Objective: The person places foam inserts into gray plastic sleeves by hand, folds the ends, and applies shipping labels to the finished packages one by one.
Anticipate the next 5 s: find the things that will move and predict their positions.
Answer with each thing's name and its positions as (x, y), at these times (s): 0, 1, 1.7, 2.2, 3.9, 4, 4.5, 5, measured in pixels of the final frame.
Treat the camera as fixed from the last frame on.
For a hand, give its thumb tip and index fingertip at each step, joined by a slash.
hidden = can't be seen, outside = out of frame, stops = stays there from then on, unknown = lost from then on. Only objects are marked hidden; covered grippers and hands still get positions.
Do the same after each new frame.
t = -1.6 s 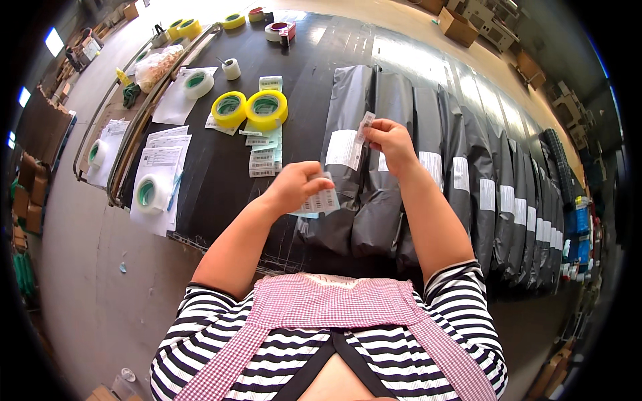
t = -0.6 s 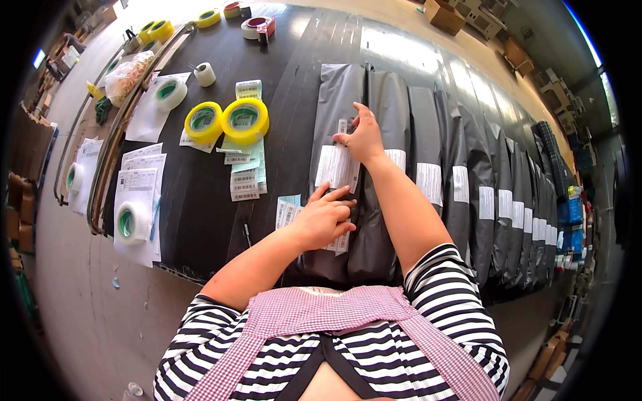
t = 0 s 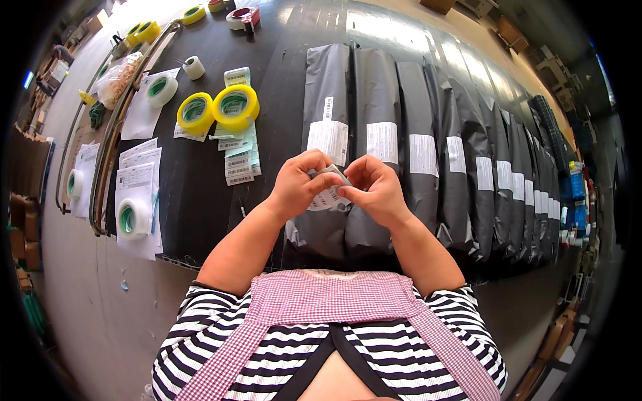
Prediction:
strip of barcode labels: (319, 198) (342, 194) (342, 193) (365, 192) (389, 201) (387, 200) (413, 197) (427, 210)
small barcode sticker: hidden hidden hidden hidden (410, 127) (407, 126) (423, 125) (423, 125)
small barcode sticker: hidden hidden hidden hidden hidden hidden (446, 188) (461, 196)
left hand: (336, 180)/(330, 176) (387, 210)/(377, 201) (384, 210)/(374, 203) (405, 179)/(393, 175) (423, 200)/(420, 192) (422, 200)/(419, 191) (441, 188)/(434, 184) (446, 195)/(437, 189)
right hand: (338, 194)/(345, 177) (380, 112)/(383, 107) (376, 98)/(393, 90) (407, 191)/(409, 183) (409, 118)/(425, 102) (409, 112)/(426, 101) (441, 198)/(444, 186) (460, 199)/(461, 199)

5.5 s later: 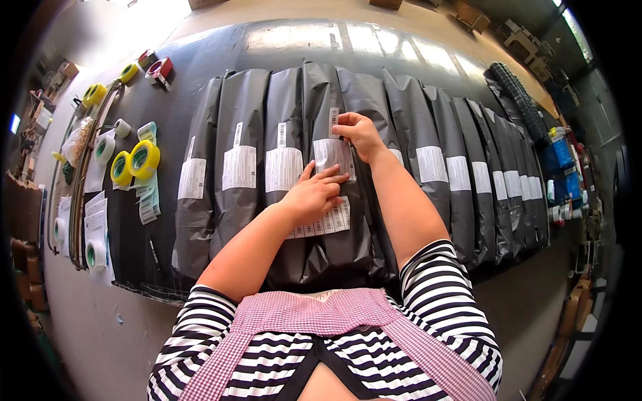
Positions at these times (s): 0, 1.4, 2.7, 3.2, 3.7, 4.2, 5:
strip of barcode labels: (312, 220) (312, 221) (369, 225) (374, 221) (371, 222) (371, 223) (422, 215)
small barcode sticker: hidden hidden (402, 202) (389, 135) (375, 139) (371, 143) (382, 138)
left hand: (339, 200)/(334, 196) (335, 204)/(331, 201) (388, 205)/(380, 198) (400, 216)/(391, 209) (397, 217)/(387, 213) (397, 217)/(388, 212) (430, 200)/(419, 200)
right hand: (331, 128)/(332, 121) (325, 123)/(342, 100) (399, 211)/(401, 202) (387, 139)/(386, 134) (374, 146)/(374, 139) (365, 127)/(383, 109) (431, 210)/(430, 199)

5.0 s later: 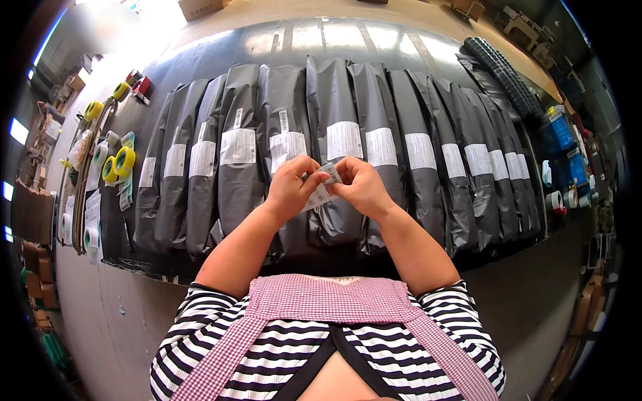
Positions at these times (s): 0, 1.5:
strip of barcode labels: (316, 193) (338, 195)
small barcode sticker: (333, 174) (338, 113)
left hand: (324, 177)/(313, 177) (357, 189)/(347, 185)
right hand: (327, 188)/(330, 176) (339, 119)/(342, 114)

